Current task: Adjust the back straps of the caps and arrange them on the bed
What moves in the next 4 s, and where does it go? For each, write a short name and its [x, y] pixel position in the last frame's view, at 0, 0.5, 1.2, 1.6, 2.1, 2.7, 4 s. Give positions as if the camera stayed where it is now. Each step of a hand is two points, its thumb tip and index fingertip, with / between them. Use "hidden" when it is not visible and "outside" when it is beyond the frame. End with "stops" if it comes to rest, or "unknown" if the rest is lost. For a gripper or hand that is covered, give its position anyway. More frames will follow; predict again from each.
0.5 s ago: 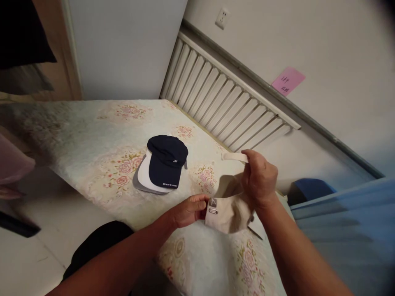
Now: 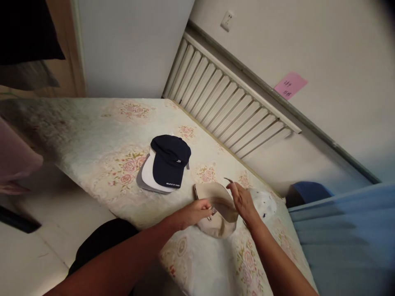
beige baseball cap: [216, 210] [216, 213] [216, 211] [216, 212] [216, 212] [215, 213] [213, 220]
left hand: [214, 212]/[209, 213] [212, 221]/[212, 216] [215, 221]/[213, 214] [217, 226]/[213, 215] [215, 219]/[212, 213] [211, 221]/[211, 215] [207, 213]/[211, 208]
right hand: [231, 183]/[226, 190] [231, 210]/[227, 206] [218, 229]/[212, 225] [216, 221]/[214, 217] [220, 224]/[214, 210] [213, 215]/[216, 217] [222, 207]/[223, 215]

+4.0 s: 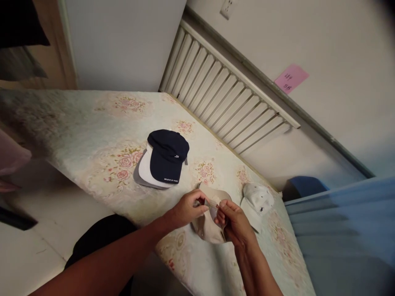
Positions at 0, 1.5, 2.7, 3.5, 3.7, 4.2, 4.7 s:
left hand: [205, 208]/[209, 203] [206, 207]/[207, 200] [208, 209]/[209, 202] [206, 205]/[206, 200] [205, 205]/[206, 202] [203, 209]/[205, 206] [204, 208]/[203, 211]
right hand: [221, 202]/[222, 210] [209, 206]/[211, 215] [211, 208]/[214, 216] [221, 239]/[217, 227] [229, 230]/[229, 226] [233, 224]/[231, 225] [234, 225]/[232, 228]

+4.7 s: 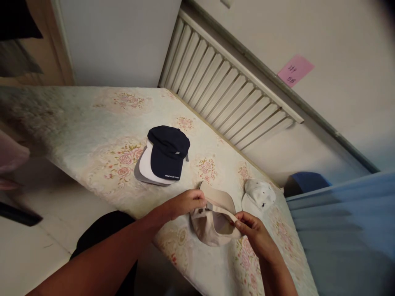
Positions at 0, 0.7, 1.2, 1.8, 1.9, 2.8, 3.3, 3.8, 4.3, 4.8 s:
beige baseball cap: [215, 215] [212, 216] [212, 217] [213, 217] [213, 216] [232, 241] [251, 271] [245, 273] [247, 273] [247, 267]
left hand: [206, 204]/[204, 207] [206, 207]/[203, 210] [205, 212]/[202, 216] [206, 215]/[203, 217] [207, 215]/[203, 216] [223, 241]/[218, 239] [245, 276]/[239, 272] [246, 285]/[238, 280] [267, 292]/[252, 278] [252, 289]/[253, 280]
right hand: [236, 221]/[234, 223] [207, 213]/[204, 208] [213, 219]/[209, 215] [220, 224]/[216, 214] [226, 228]/[221, 217] [255, 251]/[251, 246] [264, 281]/[254, 275] [262, 293]/[253, 286] [257, 287]/[247, 278] [255, 284]/[245, 275]

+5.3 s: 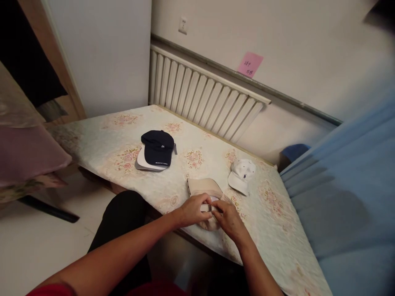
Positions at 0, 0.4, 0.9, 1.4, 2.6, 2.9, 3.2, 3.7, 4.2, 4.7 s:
left hand: [211, 214]/[212, 207] [206, 208]/[206, 205] [207, 210]/[207, 205] [200, 208]/[204, 206] [201, 216]/[201, 213] [200, 218]/[202, 213] [202, 219]/[203, 212] [201, 217]/[201, 212] [201, 215]/[201, 208] [201, 215]/[202, 209]
right hand: [214, 212]/[207, 207] [213, 214]/[207, 206] [205, 214]/[203, 209] [207, 212]/[203, 206] [205, 216]/[204, 218] [206, 215]/[206, 216] stops

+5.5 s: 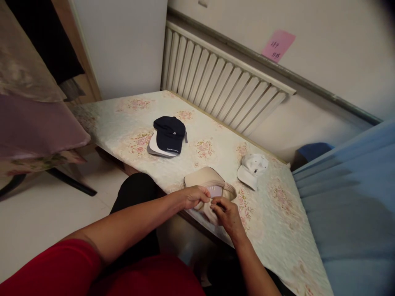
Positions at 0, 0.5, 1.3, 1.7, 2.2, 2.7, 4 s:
left hand: [208, 203]/[209, 197] [207, 203]/[208, 197] [206, 204]/[207, 199] [206, 204]/[207, 200] [207, 208]/[210, 204] [205, 211]/[206, 209] [203, 210]/[209, 212]

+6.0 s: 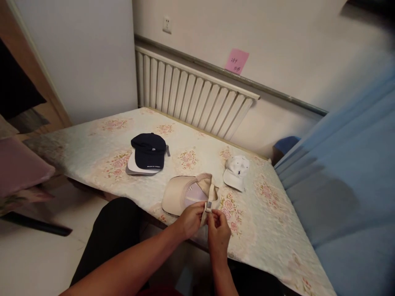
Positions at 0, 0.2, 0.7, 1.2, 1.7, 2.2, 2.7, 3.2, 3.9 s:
left hand: [210, 212]/[213, 208] [213, 215]/[212, 207] [203, 218]/[202, 216] [202, 220]/[205, 225] [200, 223]/[202, 228] [199, 221]/[198, 223] [198, 222]/[198, 227] [195, 224]/[195, 227] [198, 220]/[199, 224]
right hand: [211, 214]/[211, 211] [207, 214]/[210, 213] [210, 216]/[211, 218] [208, 218]/[212, 222] [205, 219]/[208, 221] [203, 220]/[204, 218] [204, 216]/[206, 220] [208, 216]/[209, 215] [210, 216]/[210, 215]

